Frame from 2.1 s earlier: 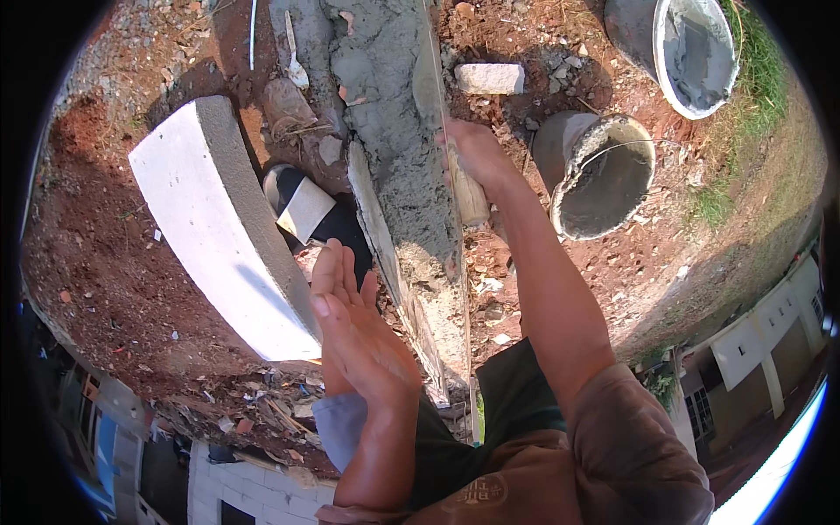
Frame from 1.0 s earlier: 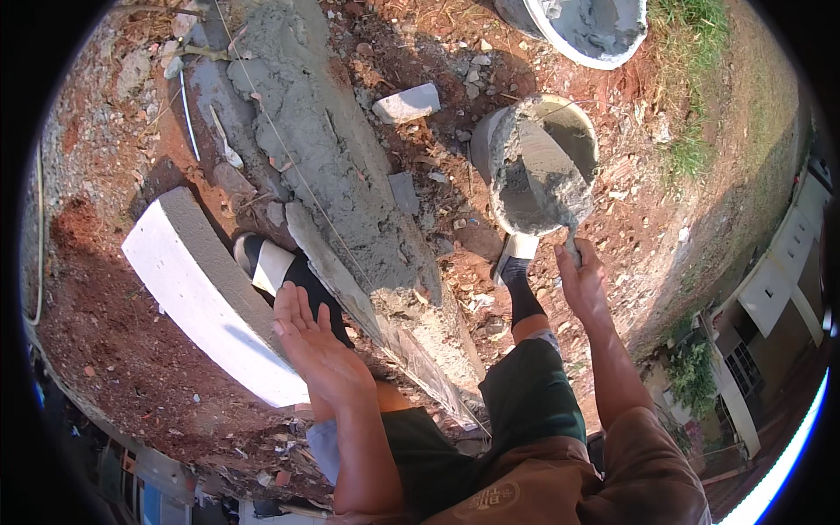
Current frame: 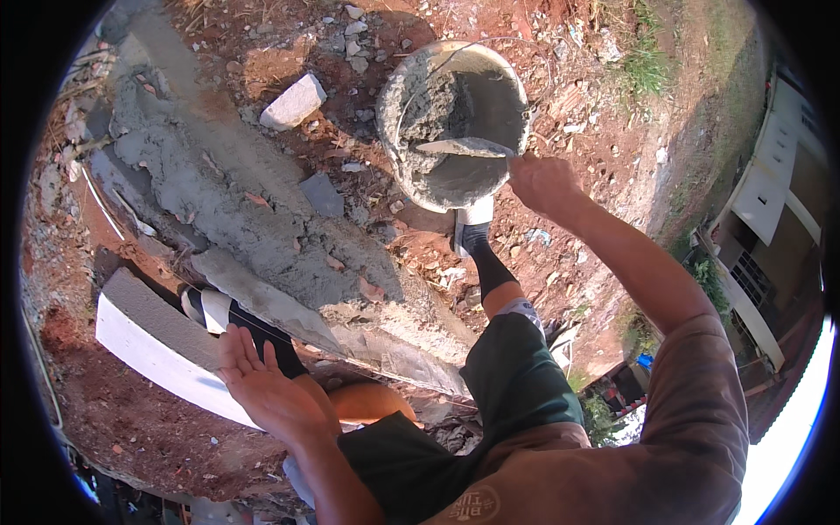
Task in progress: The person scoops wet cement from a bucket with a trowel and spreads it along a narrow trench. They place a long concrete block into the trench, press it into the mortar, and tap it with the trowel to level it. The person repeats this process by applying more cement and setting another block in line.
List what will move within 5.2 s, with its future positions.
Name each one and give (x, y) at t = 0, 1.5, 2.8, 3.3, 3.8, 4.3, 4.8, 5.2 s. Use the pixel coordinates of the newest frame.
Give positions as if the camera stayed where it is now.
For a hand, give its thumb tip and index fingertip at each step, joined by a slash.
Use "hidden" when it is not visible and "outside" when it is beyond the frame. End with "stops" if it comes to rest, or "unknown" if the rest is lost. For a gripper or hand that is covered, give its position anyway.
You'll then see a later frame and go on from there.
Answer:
masonry trowel with wooden handle: (480, 150) (377, 293) (233, 125) (521, 110) (439, 135) (475, 181) (217, 169) (205, 108)
left hand: (220, 373)/(225, 334) (188, 408)/(193, 364) (192, 400)/(197, 359) (197, 395)/(201, 346) (207, 395)/(215, 349) (203, 381)/(210, 338) (183, 395)/(188, 353) (181, 404)/(187, 356)
right hand: (522, 177)/(522, 166) (383, 337)/(395, 315) (250, 132)/(280, 124) (553, 147)/(563, 138) (445, 163)/(453, 163) (491, 235)/(490, 239) (227, 210)/(247, 196) (229, 111)/(252, 94)

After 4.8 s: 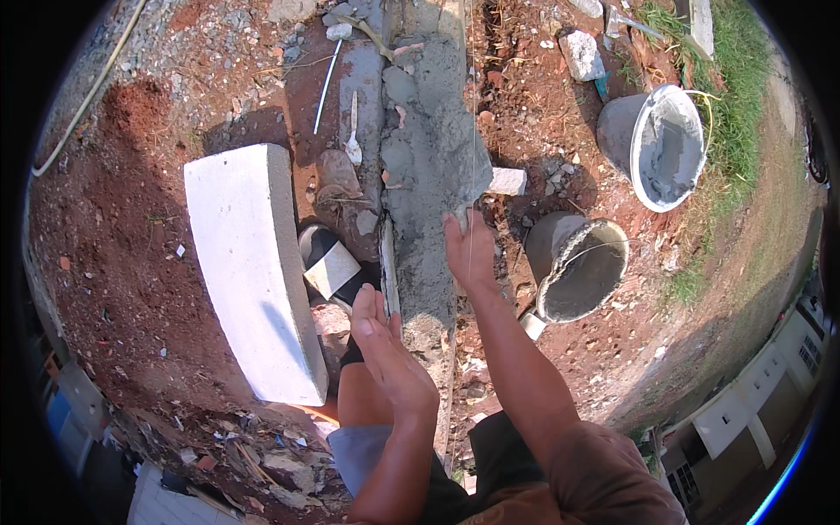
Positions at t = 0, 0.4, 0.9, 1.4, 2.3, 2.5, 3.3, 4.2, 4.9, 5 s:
masonry trowel with wooden handle: (465, 186) (476, 134) (476, 214) (501, 323) (643, 327) (654, 315) (557, 258) (448, 342) (621, 284) (570, 284)
left hand: (363, 321)/(362, 289) (346, 326)/(359, 290) (346, 327)/(357, 292) (333, 332)/(345, 297) outside outside (498, 442)/(483, 431) (500, 440)/(486, 426) (500, 443)/(500, 436) (455, 444)/(454, 438)
right hand: (455, 218)/(463, 220) (496, 160)/(508, 161) (492, 230)/(500, 243) (517, 356)/(522, 358) (646, 360)/(649, 355) (657, 356)/(662, 347) (558, 288)/(562, 284) (444, 372)/(453, 363) (623, 304)/(628, 307) (618, 291)/(617, 282)

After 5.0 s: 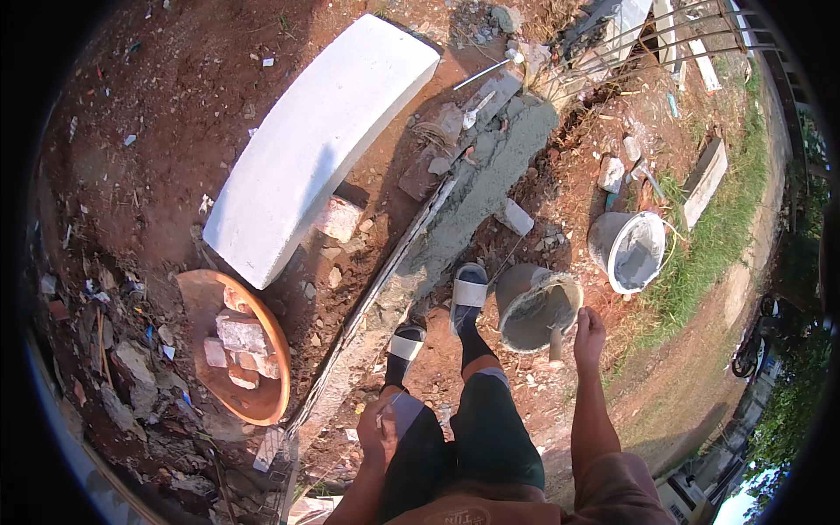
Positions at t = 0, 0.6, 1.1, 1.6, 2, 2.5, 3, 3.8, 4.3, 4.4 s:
long white concrete block: (315, 144) (302, 183) (360, 201) (490, 236) (495, 201) (505, 196) (505, 182) (478, 206) (463, 208) (456, 211)
left hand: (386, 410)/(387, 403) (228, 286)/(230, 275) (258, 343)/(261, 331) (340, 418)/(350, 406) (365, 319)/(384, 321) (395, 314)/(417, 319) (386, 286)/(408, 296) (399, 271)/(406, 285) (444, 345)/(399, 326) (440, 327)/(392, 306)
right hand: (583, 312)/(579, 311) (421, 42)/(420, 40) (478, 57)/(475, 62) (594, 123)/(597, 130) (580, 74)/(590, 89) (571, 67)/(582, 83) (564, 62)/(578, 71) (520, 152)/(533, 165) (527, 148)/(526, 144) (528, 148)/(529, 139)

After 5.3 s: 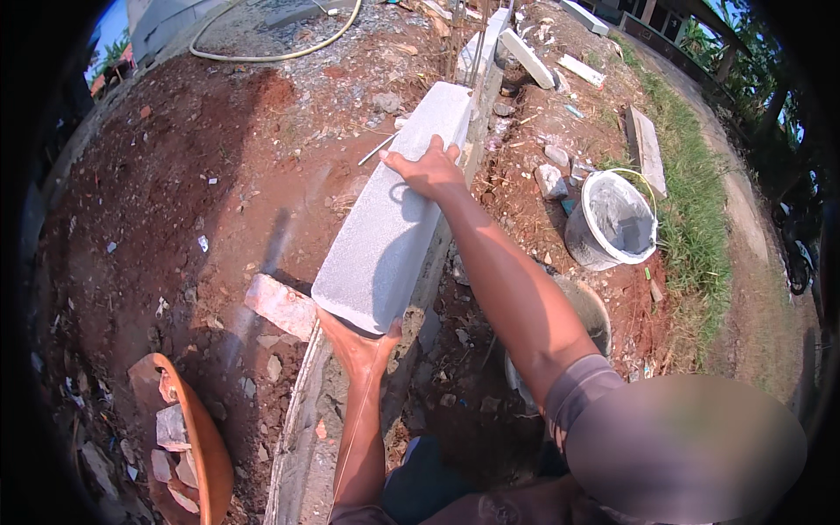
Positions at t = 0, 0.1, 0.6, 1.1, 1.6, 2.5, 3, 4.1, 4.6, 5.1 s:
long white concrete block: (394, 210) (391, 214) (392, 224) (404, 226) (401, 211) stops
dark gray mortar bucket with wire handle: (575, 325) (575, 325) (575, 325) (575, 325) (575, 325) (575, 325) (575, 325) (575, 325) (558, 337) (648, 359)
left hand: (398, 325)/(317, 298) (395, 327)/(315, 300) (397, 324)/(324, 296) (405, 331)/(337, 299) (404, 330)/(329, 306) (393, 333)/(317, 317) (385, 347)/(318, 321) (375, 360)/(329, 339) (467, 391)/(438, 358) (452, 406)/(444, 368)
right hand: (387, 161)/(440, 143) (377, 166)/(431, 147) (372, 171)/(410, 145) (391, 167)/(437, 142) (407, 190)/(413, 196) (398, 196)/(431, 195) (471, 179)/(472, 188) (609, 248)/(601, 238) (628, 322)/(625, 324) (708, 331)/(710, 347)

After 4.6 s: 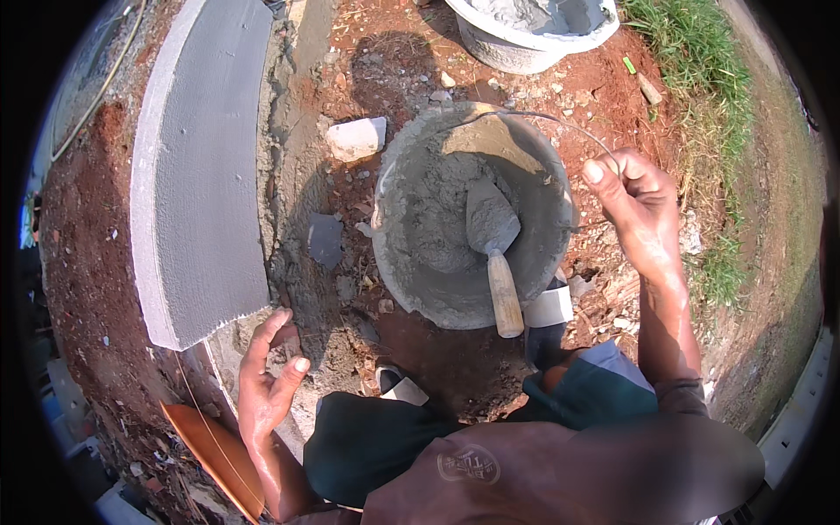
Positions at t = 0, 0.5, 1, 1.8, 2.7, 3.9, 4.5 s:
long white concrete block: (199, 171) (199, 171) (199, 171) (199, 171) (199, 171) (198, 207) hidden
dark gray mortar bucket with wire handle: (472, 217) (661, 219) (670, 230) (674, 223) stops
left hand: (316, 364)/(288, 318) (331, 367)/(312, 318) (324, 375)/(309, 343) (257, 371)/(283, 371) (282, 361)/(254, 390) (226, 378)/(176, 371) unknown
right hand: (598, 177)/(596, 178) (756, 190)/(761, 221) (749, 254)/(759, 264) (179, 198)/(269, 205) outside outside unknown

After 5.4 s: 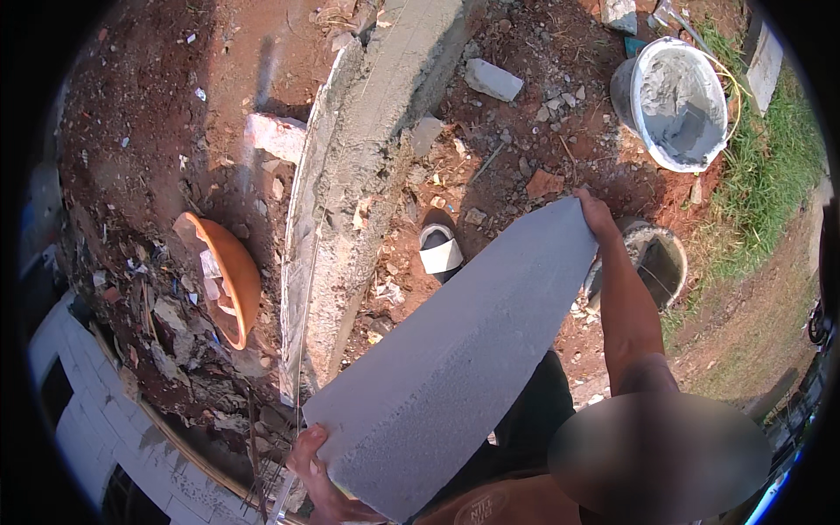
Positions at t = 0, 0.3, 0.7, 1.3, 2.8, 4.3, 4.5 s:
masonry trowel with wooden handle: (625, 263) (625, 263) (625, 263) (625, 263) (612, 299) (595, 263) (599, 262)
long white concrete block: (453, 367) (464, 334) (559, 330) (508, 301) (487, 307) (433, 281) (441, 298)
left hand: (317, 452)/(310, 425) (379, 420)/(331, 394) (588, 415)/(573, 361) (476, 443)/(387, 398) (496, 439)/(396, 398) (431, 420)/(357, 394) (443, 420)/(374, 401)
right hand: (575, 188)/(577, 203) (566, 171)/(567, 185) (643, 282)/(640, 261) (601, 293)/(607, 299) (591, 313)/(602, 306) (585, 268)/(576, 268) (589, 269)/(581, 265)

